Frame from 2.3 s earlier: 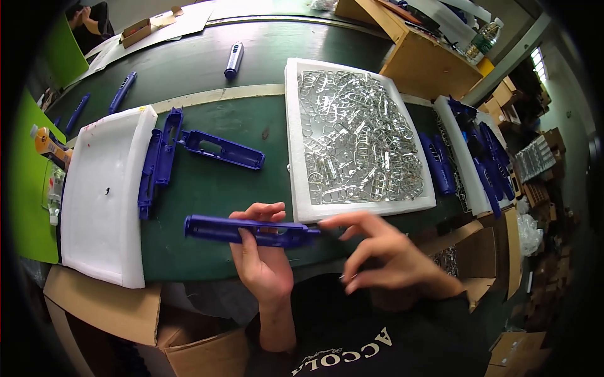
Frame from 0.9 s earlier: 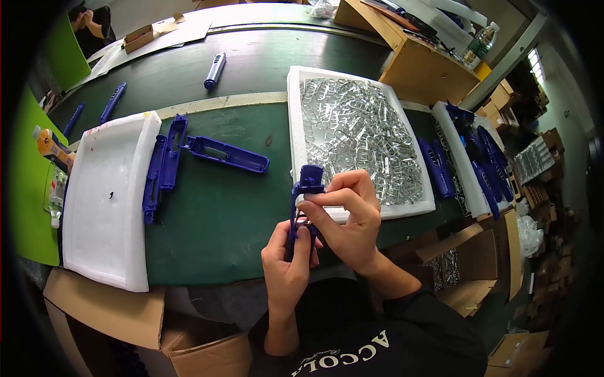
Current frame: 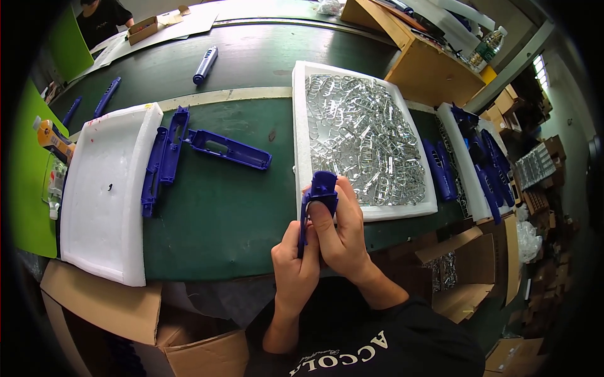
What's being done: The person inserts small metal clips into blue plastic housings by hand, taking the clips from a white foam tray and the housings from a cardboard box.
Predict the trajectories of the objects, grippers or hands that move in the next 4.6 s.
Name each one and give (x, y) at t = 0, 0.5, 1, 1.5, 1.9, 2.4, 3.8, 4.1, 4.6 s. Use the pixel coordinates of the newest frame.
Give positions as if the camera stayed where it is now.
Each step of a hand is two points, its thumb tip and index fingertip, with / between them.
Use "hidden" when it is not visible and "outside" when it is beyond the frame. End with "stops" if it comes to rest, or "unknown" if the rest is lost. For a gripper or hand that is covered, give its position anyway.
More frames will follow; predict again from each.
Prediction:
blue plastic housing: (315, 209) (314, 213) (326, 211) (340, 214) (332, 206) (329, 202) (148, 137) (215, 64) (198, 67)
small metal clip: hidden hidden hidden (311, 219) (324, 214) (320, 211) (265, 102) hidden hidden
left hand: (314, 225)/(313, 235) (307, 225)/(312, 229) (293, 223)/(294, 208) (334, 235)/(300, 199) (335, 237)/(304, 193) (337, 236)/(302, 193) (291, 222)/(257, 191) (287, 218)/(274, 196) (310, 216)/(275, 181)
right hand: (309, 206)/(311, 199) (308, 207)/(303, 193) (294, 204)/(297, 184) (336, 219)/(327, 201) (334, 217)/(328, 199) (331, 214)/(322, 196) (255, 122)/(274, 111) (239, 59)/(256, 64) (256, 79)/(271, 82)

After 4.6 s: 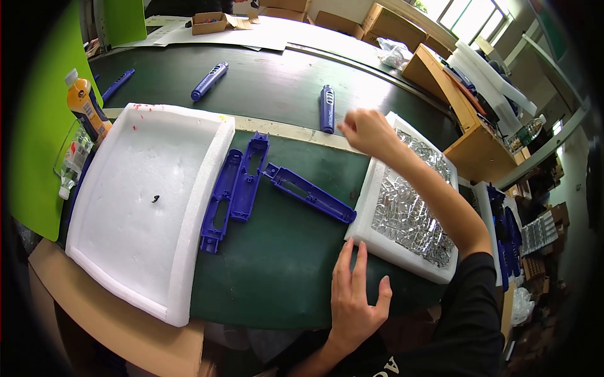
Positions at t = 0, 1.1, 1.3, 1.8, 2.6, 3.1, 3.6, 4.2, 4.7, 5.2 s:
blue plastic housing: (311, 194) (332, 254) (338, 269) (341, 271) (370, 271) (393, 275) (395, 281) (395, 280) (404, 279) (413, 288)
small metal clip: hidden hidden hidden (423, 206) (378, 273) hidden hidden hidden (398, 282) (405, 296)
left hand: (383, 278)/(363, 245) (339, 280)/(336, 257) (346, 274)/(350, 256) (352, 279)/(356, 260) (369, 278)/(370, 273) (379, 289)/(376, 282) (376, 290)/(376, 282) (392, 307)/(383, 275) (397, 300)/(387, 260) (401, 307)/(401, 273)
right hand: (340, 126)/(351, 133) (354, 291)/(360, 260) (380, 306)/(379, 291) (430, 213)/(432, 209) (384, 273)/(391, 268) (404, 276)/(381, 265) (404, 276)/(386, 270) (418, 268)/(401, 251) (418, 282)/(411, 265) (424, 298)/(416, 284)

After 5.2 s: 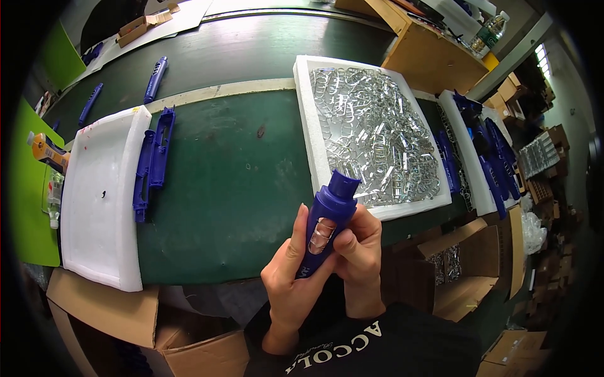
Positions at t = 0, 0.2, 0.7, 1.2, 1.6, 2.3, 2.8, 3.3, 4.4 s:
blue plastic housing: (327, 224) (327, 221) (320, 222) (325, 226) (283, 186) (256, 40) (219, 54) stops
blue plastic housing: (161, 147) (161, 147) (161, 147) (161, 147) (161, 147) (161, 147) (161, 147) (211, 149) (276, 224)
small metal clip: (321, 236) (322, 232) (325, 214) (327, 210) (305, 180) hidden hidden hidden hidden
left hand: (337, 250)/(302, 206) (337, 248)/(302, 204) (319, 260)/(296, 212) (302, 255)/(296, 215) (298, 234)/(275, 196) (277, 218)/(276, 199) (285, 220)/(287, 205) (266, 228)/(276, 223) (268, 226)/(280, 203)
right hand: (343, 238)/(329, 219) (338, 234)/(326, 217) (348, 207)/(339, 197) (352, 205)/(333, 189) (285, 245)/(309, 166) (255, 45)/(272, 39) (192, 99)/(191, 86) (207, 112)/(212, 92) (345, 146)/(343, 135)

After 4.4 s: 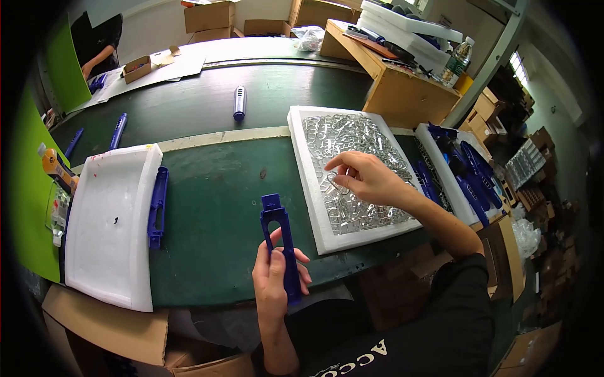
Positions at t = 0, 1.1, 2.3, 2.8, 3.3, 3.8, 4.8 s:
blue plastic housing: (281, 248) (272, 242) (280, 242) (308, 238) (313, 238) (312, 240) (318, 242)
small metal clip: (331, 176) (299, 230) (280, 240) hidden hidden hidden (318, 248)
left hand: (275, 249)/(283, 231) (292, 248)/(284, 234) (288, 249)/(302, 253) (308, 257)/(306, 249) (308, 255)/(309, 252) (304, 258)/(304, 253) (330, 274)/(297, 234)
right hand: (335, 182)/(333, 173) (311, 218)/(306, 210) (293, 236)/(286, 228) (312, 240)/(291, 230) (313, 236)/(298, 233) (311, 235)/(300, 222) (339, 237)/(318, 229)

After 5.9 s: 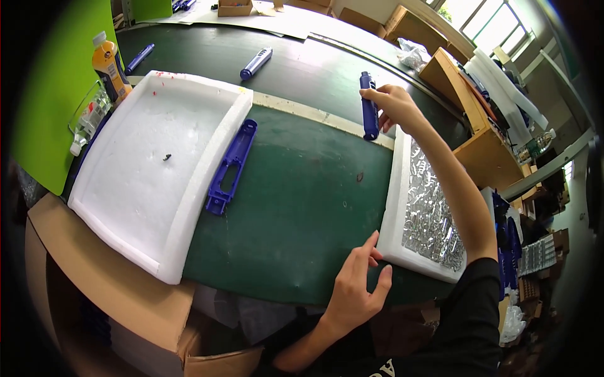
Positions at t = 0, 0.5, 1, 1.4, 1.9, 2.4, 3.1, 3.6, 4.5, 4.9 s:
blue plastic housing: (231, 167) (231, 167) (233, 170) (342, 240) (366, 261) (365, 260) (377, 259) (388, 262) (411, 275) (406, 272)
small metal clip: hidden hidden hidden hidden hidden (407, 170) (405, 250) (385, 257) hidden hidden
left hand: (388, 271)/(375, 233) (405, 284)/(403, 251) (390, 276)/(392, 252) (334, 272)/(337, 236) (348, 263)/(362, 240) (349, 262)/(362, 244) (351, 262)/(368, 240) (379, 267)/(380, 260) (384, 283)/(385, 273) (381, 281)/(379, 276)
right hand: (365, 92)/(374, 107) (355, 99)/(370, 100) (252, 170)/(242, 161) (350, 276)/(360, 268) (408, 176)/(411, 167) (411, 178)/(408, 164) (412, 244)/(417, 237) (391, 252)/(401, 250) (414, 274)/(406, 256) (408, 271)/(401, 254)

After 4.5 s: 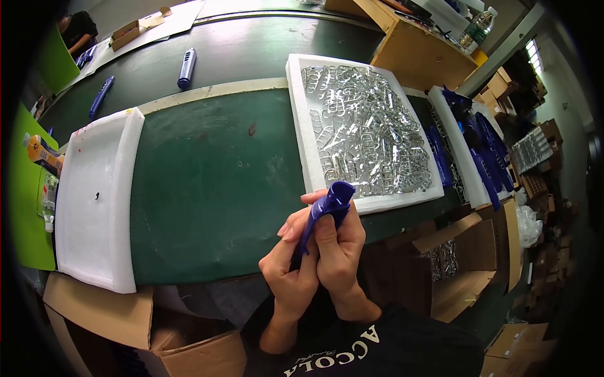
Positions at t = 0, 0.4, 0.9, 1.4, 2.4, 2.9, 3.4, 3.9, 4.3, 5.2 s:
blue plastic housing: (323, 217) (322, 214) (327, 216) (323, 212) (309, 215) (283, 181) (241, 50) (232, 58) stops
small metal clip: hidden hidden (317, 222) (319, 219) (315, 204) hidden hidden hidden hidden hidden
left hand: (307, 233)/(307, 221) (306, 232)/(305, 225) (334, 246)/(310, 205) (332, 243)/(295, 195) (311, 247)/(292, 207) (303, 231)/(278, 193) (271, 216)/(266, 219) (278, 215)/(270, 217) (280, 216)/(278, 219) (250, 224)/(249, 229)
right hand: (322, 216)/(307, 195) (317, 213)/(305, 194) (358, 202)/(340, 184) (337, 219)/(327, 198) (338, 201)/(322, 191) (306, 201)/(312, 151) (245, 47)/(265, 50) (259, 42)/(277, 41) (319, 65)/(330, 64) (360, 109)/(369, 105)

